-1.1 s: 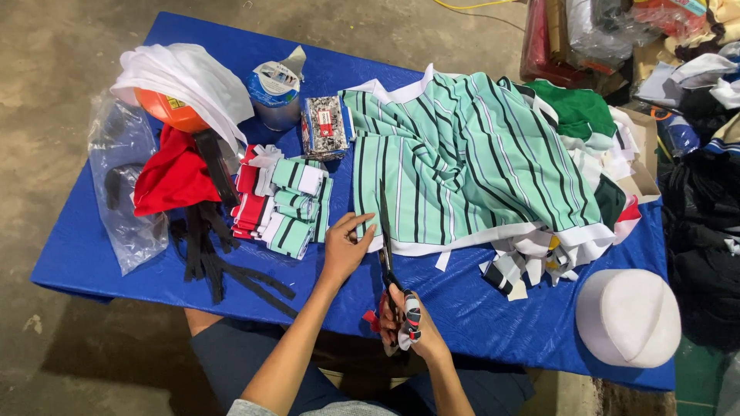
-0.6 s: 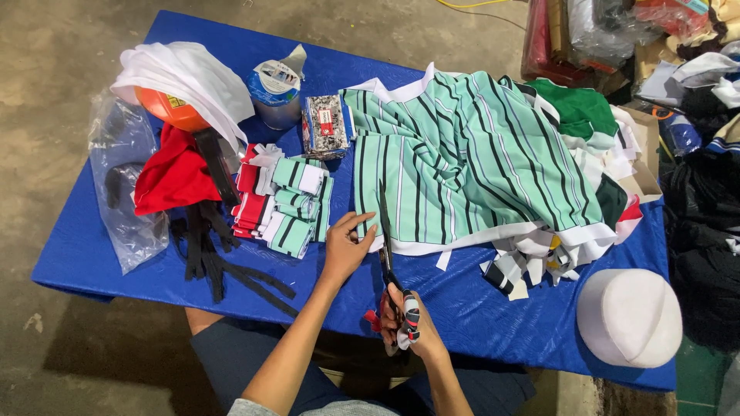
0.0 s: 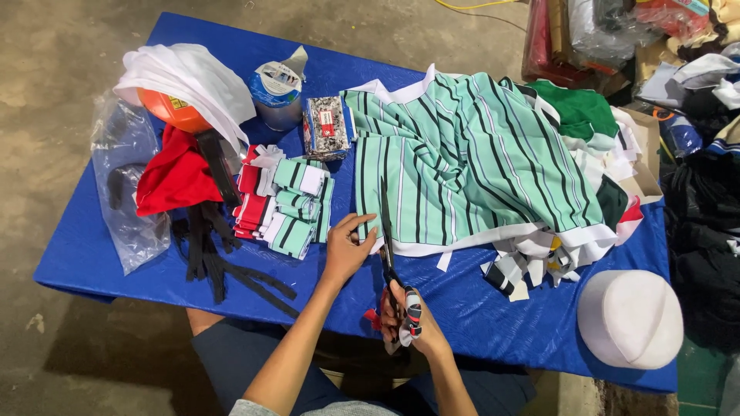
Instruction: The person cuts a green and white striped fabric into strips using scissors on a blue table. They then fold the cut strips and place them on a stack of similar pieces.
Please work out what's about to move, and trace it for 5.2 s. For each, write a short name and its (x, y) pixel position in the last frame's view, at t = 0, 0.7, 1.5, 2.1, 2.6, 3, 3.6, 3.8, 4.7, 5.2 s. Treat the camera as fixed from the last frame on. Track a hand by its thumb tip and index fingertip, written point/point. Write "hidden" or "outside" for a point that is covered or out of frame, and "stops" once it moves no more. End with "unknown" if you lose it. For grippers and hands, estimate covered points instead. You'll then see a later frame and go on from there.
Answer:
left hand: (374, 229)/(376, 216) (374, 230)/(376, 216) (375, 205)/(358, 205) (371, 215)/(366, 201) (373, 223)/(367, 200) stops
right hand: (387, 280)/(395, 316) (388, 278)/(395, 314) (397, 280)/(398, 311) (392, 279)/(395, 312) (385, 279)/(394, 316) (382, 280)/(390, 316) (381, 280)/(387, 315) (379, 281)/(385, 314) (385, 273)/(384, 304) (383, 272)/(386, 303)

